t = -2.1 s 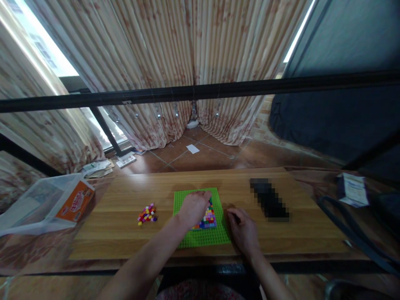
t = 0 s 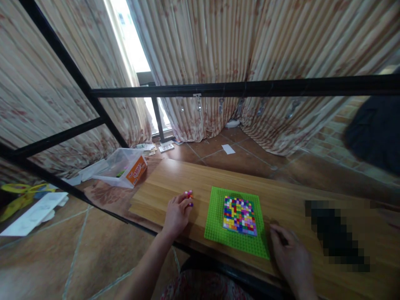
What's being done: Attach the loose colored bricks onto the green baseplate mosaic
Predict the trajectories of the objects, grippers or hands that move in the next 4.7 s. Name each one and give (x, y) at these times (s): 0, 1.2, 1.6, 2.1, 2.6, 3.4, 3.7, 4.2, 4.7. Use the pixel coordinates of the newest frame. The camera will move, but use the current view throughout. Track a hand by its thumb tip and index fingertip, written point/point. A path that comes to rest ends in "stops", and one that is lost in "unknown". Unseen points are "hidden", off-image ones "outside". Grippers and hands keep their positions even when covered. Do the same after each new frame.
small pink brick: hidden hidden hidden hidden hidden hidden hidden (204, 205) (244, 204)
left hand: (190, 207)/(194, 203) (245, 205)/(248, 206) (245, 206)/(248, 205) (244, 207)/(247, 201) (245, 208)/(247, 202) (185, 204)/(187, 204) (189, 207)/(190, 207) (204, 205)/(206, 208) (244, 205)/(245, 209)

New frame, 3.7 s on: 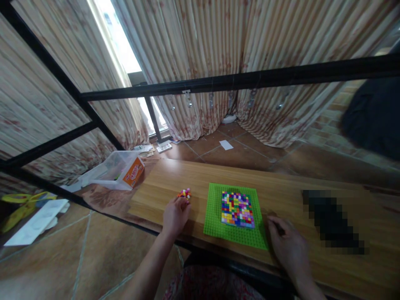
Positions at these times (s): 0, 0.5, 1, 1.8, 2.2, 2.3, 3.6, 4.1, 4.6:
small pink brick: hidden (202, 201) (241, 197) (241, 198) (240, 198) (240, 198) hidden hidden hidden
small toy brick: hidden hidden hidden hidden hidden hidden hidden (225, 196) (240, 197)
left hand: (188, 205)/(189, 204) (202, 202)/(204, 205) (241, 199)/(243, 202) (240, 199)/(242, 193) (242, 202)/(243, 197) (243, 203)/(243, 197) (188, 188)/(189, 190) (223, 198)/(227, 200) (238, 199)/(242, 202)

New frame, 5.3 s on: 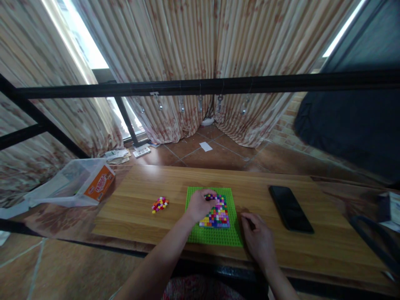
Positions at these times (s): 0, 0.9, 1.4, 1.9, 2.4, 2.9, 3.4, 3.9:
small yellow brick: (153, 212) (153, 212) (153, 212) (154, 214) (175, 209) (199, 203) hidden hidden
left hand: (217, 201)/(218, 197) (200, 205)/(202, 194) (207, 223)/(204, 205) (152, 219)/(154, 212) (154, 215)/(156, 218) (196, 207)/(200, 209) (212, 201)/(217, 204) (216, 201)/(218, 199)
right hand: (243, 218)/(240, 217) (243, 219)/(241, 217) (236, 225)/(234, 223) (234, 228)/(235, 225) (233, 227)/(234, 226) (235, 224)/(233, 226) stops

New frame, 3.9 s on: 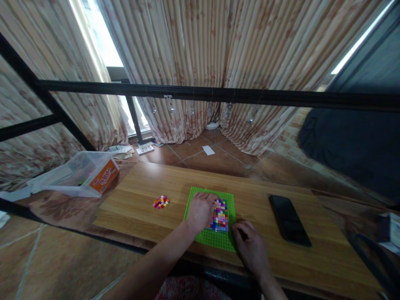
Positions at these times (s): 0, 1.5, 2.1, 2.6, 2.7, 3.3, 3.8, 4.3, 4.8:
small red brick: (154, 206) (154, 206) (156, 207) (160, 206) (165, 206) (210, 203) (212, 202) (212, 201) hidden
left hand: (216, 204)/(218, 202) (206, 212)/(210, 200) (155, 209)/(160, 206) (161, 208)/(164, 206) (165, 208)/(168, 208) (207, 204)/(211, 206) (210, 204)/(213, 204) (209, 204)/(212, 201) (216, 216)/(218, 204)

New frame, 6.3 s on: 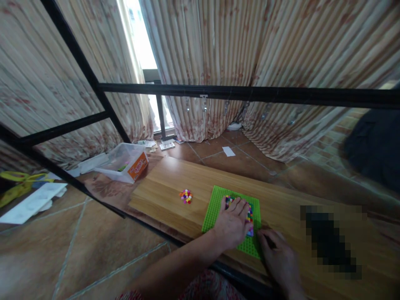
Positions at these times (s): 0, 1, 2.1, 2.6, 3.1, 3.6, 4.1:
small pink brick: hidden hidden (210, 204) (205, 197) (194, 200) (184, 203) (184, 203)
left hand: (254, 225)/(253, 206) (190, 199)/(194, 200) (211, 201)/(208, 201) (205, 200)/(208, 201) (193, 197)/(197, 197) (226, 202)/(232, 200) (229, 202)/(234, 205)

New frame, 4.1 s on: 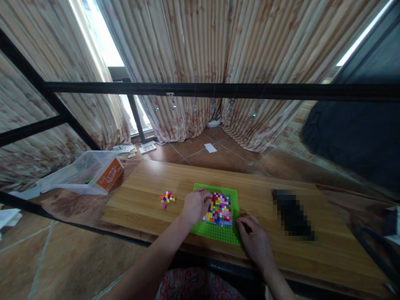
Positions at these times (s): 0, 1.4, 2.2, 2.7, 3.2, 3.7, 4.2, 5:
small pink brick: (164, 207) (164, 207) (164, 207) (163, 207) (182, 202) (204, 197) (210, 195) (210, 194)
left hand: (209, 199)/(214, 200) (210, 194)/(210, 188) (203, 190)/(207, 188) (160, 207)/(162, 205) (165, 209)/(167, 210) (203, 200)/(207, 200) (209, 198)/(212, 198) (211, 200)/(212, 191)

